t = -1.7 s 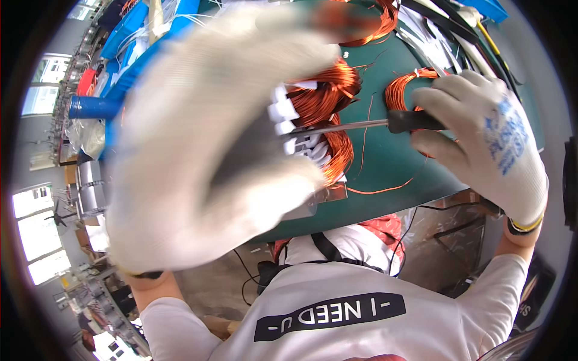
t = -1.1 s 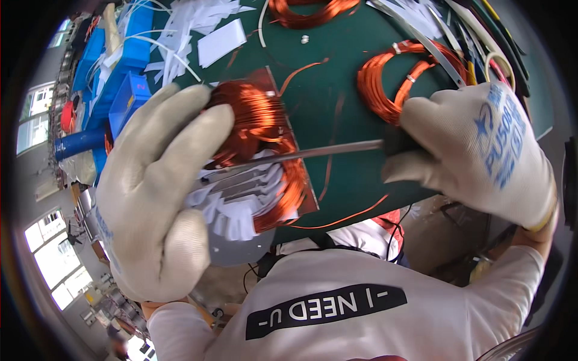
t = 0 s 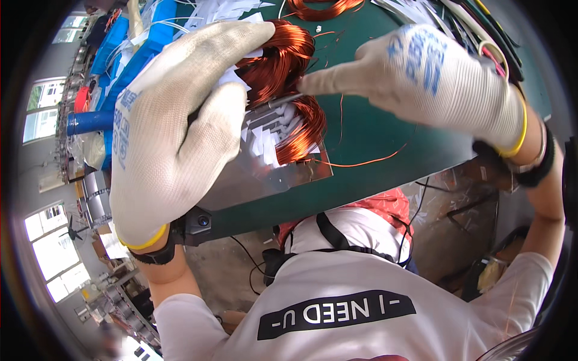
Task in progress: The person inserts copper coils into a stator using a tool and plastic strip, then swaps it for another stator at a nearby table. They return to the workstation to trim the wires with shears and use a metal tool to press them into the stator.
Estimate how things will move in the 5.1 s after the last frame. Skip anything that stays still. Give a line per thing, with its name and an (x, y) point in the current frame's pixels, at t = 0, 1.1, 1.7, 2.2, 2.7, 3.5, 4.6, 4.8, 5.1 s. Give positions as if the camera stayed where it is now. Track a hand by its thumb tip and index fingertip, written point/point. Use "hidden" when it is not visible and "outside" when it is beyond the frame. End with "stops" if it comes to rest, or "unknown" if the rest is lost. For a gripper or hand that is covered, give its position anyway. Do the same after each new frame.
steel stator with copper coils: (262, 108) (270, 106) (248, 108) (235, 110) (231, 110) (235, 107) (239, 118) stops
metal pressing tool with black handle: (291, 98) (309, 111) (438, 65) (395, 73) (395, 55) (347, 70) (410, 71) stops
left hand: (205, 97)/(257, 33) (226, 93)/(247, 30) (244, 86)/(233, 26) (291, 121)/(260, 50) (281, 123)/(259, 64) (274, 86)/(253, 47) (159, 80)/(162, 74) (163, 81)/(164, 77) (151, 77)/(148, 71)
right hand: (369, 87)/(306, 81) (375, 128)/(388, 94) (458, 63)/(442, 22) (502, 75)/(507, 80) (518, 73)/(503, 58) (431, 34)/(424, 44) (450, 136)/(448, 123) stops

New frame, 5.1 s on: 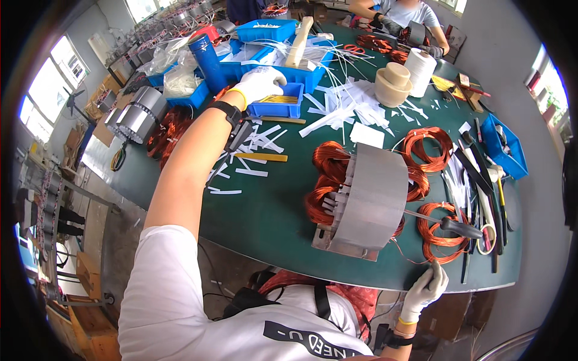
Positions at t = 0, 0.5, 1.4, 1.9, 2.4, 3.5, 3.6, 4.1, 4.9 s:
metal pressing tool with black handle: (443, 222) (443, 222) hidden hidden hidden (451, 221) (452, 220) (454, 215) (462, 235)
thin yellow slot wedge: (281, 88) (279, 103) (284, 157) (358, 188) (451, 231) (325, 189) (327, 189) (336, 189) (334, 190)
left hand: (280, 93)/(280, 86) (274, 80)/(278, 74) (278, 161)/(287, 155) (418, 209)/(411, 201) (423, 215)/(424, 206) (316, 188)/(304, 195) (317, 186)/(305, 194) (329, 186)/(320, 182) (262, 154)/(265, 147)
right hand: (433, 271)/(437, 262) (435, 270)/(440, 261) (456, 220)/(452, 219) (461, 228)/(463, 224) (465, 219)/(467, 216) (461, 226)/(454, 217) (461, 227)/(455, 218) (467, 220)/(464, 219) (478, 252)/(468, 249)

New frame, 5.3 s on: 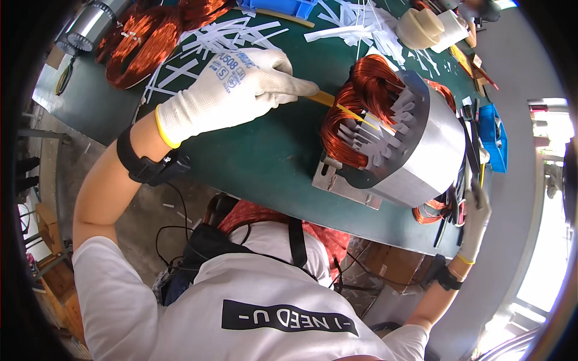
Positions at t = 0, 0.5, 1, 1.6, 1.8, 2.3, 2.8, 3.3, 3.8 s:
steel stator with copper coils: (408, 135) (399, 145) (405, 148) (396, 130) (381, 123) (344, 91) (367, 111) (404, 128) (407, 121)
thin yellow slot wedge: (356, 116) (356, 116) (379, 129) hidden hidden hidden hidden hidden hidden
wide flat yellow plastic strip: (316, 95) (308, 91) (354, 121) hidden hidden hidden hidden (246, 82) (246, 82)
left hand: (283, 97)/(310, 89) (283, 101)/(313, 97) (316, 128)/(335, 118) (291, 91)/(299, 80) (334, 109)/(316, 116) (301, 95)/(303, 80) (329, 65)/(337, 65) (354, 37)/(371, 64) (343, 47)/(336, 44)
right hand: (472, 190)/(473, 181) (427, 95)/(408, 73) (426, 103)/(402, 77) (445, 188)/(439, 181) (414, 158)/(402, 176) (386, 143)/(390, 136) (411, 146)/(411, 129) (416, 125)/(417, 112) (429, 141)/(431, 121)

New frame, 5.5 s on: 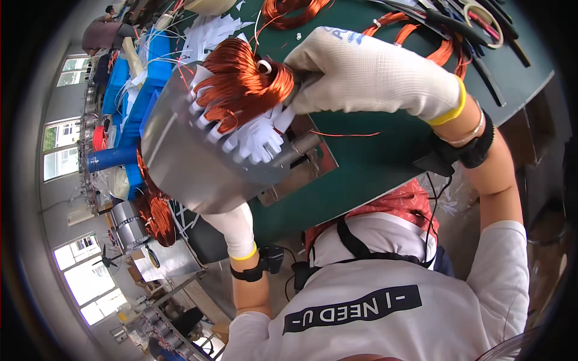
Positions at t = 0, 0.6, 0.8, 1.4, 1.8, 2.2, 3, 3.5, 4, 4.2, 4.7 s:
steel stator with copper coils: (212, 137) (216, 144) (213, 146) (209, 148) (215, 140) (214, 137) (210, 134) (207, 138) (207, 139) (206, 140) (219, 126)
white insulation paper strip: (285, 118) (278, 155) (274, 152) (269, 150) hidden hidden hidden hidden hidden hidden hidden
left hand: (233, 178)/(222, 172) (236, 198)/(221, 188) (231, 201)/(218, 191) (209, 219)/(199, 210) (225, 200)/(219, 188) (233, 199)/(240, 209) (230, 205)/(229, 190) (251, 197)/(213, 175) (254, 197)/(208, 176) (247, 202)/(206, 176) (207, 123)/(203, 110)
right hand: (300, 96)/(298, 89) (290, 120)/(287, 110) (293, 118)/(292, 120) (282, 117)/(278, 110) (312, 138)/(296, 114) (291, 169)/(298, 147) (304, 157)/(302, 143) (307, 166)/(262, 116) (301, 173)/(259, 120) (305, 171)/(261, 118) (261, 76)/(268, 56)

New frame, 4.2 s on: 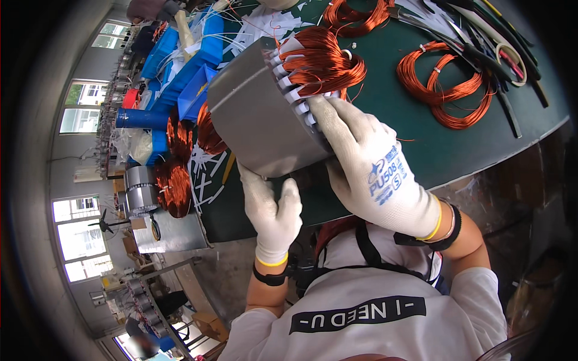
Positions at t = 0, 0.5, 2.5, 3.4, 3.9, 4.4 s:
steel stator with copper coils: (269, 106) (272, 106) (323, 69) (326, 58) (311, 85) (283, 110)
left hand: (281, 182)/(246, 148) (251, 105)/(250, 92) (232, 120)/(232, 105) (267, 136)/(265, 116) (283, 101)/(277, 97) (250, 200)/(232, 182)
right hand: (347, 159)/(323, 100) (323, 69)/(329, 55) (363, 47)/(356, 40) (333, 57)/(324, 44) (337, 37)/(323, 25) (505, 219)/(511, 207)

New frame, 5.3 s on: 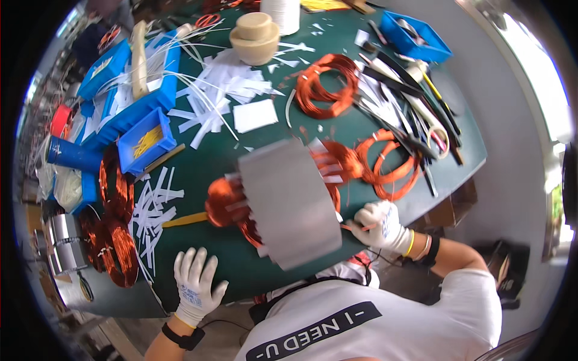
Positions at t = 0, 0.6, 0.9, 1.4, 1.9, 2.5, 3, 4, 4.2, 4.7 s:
left hand: (226, 283)/(214, 259) (238, 272)/(230, 249) (241, 268)/(232, 245) (243, 278)/(236, 264) outside outside outside unknown
right hand: (350, 224)/(366, 224) (365, 221)/(363, 216) (360, 241)/(368, 236) (265, 268)/(269, 258) (188, 306)/(183, 295) (147, 338)/(143, 326) (130, 358)/(127, 352) unknown

